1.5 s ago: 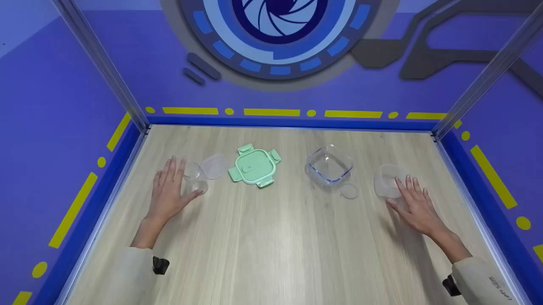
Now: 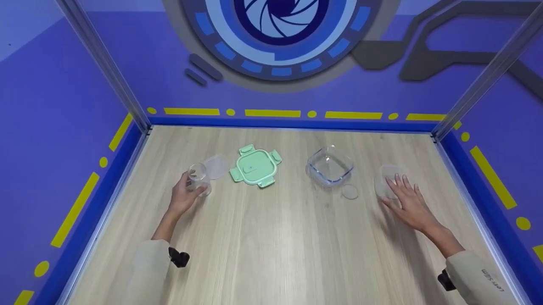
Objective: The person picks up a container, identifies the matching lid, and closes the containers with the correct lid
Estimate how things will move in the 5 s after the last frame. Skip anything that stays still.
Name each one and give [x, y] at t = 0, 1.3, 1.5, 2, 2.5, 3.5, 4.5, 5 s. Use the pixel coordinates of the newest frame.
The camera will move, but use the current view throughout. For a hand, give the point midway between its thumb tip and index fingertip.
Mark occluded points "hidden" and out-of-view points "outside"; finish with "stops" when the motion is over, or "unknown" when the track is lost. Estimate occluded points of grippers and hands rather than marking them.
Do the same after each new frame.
small clear cylindrical jar: [199, 179] [284, 192] [292, 193] [298, 193] stops
left hand: [204, 181] [288, 196] [297, 196] [304, 197] stops
right hand: [387, 193] [381, 195] [383, 195] [382, 195] [375, 193] [358, 197] [356, 192] [356, 191]

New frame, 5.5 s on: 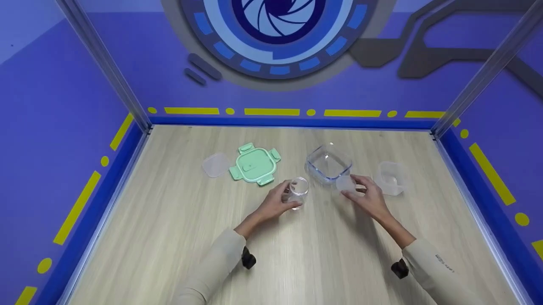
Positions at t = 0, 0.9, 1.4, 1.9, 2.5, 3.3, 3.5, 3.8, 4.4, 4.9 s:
small round translucent lid: [345, 184] [326, 183] [318, 183] [309, 182] [306, 181] stops
right hand: [350, 187] [327, 187] [319, 184] [312, 184] [307, 185] stops

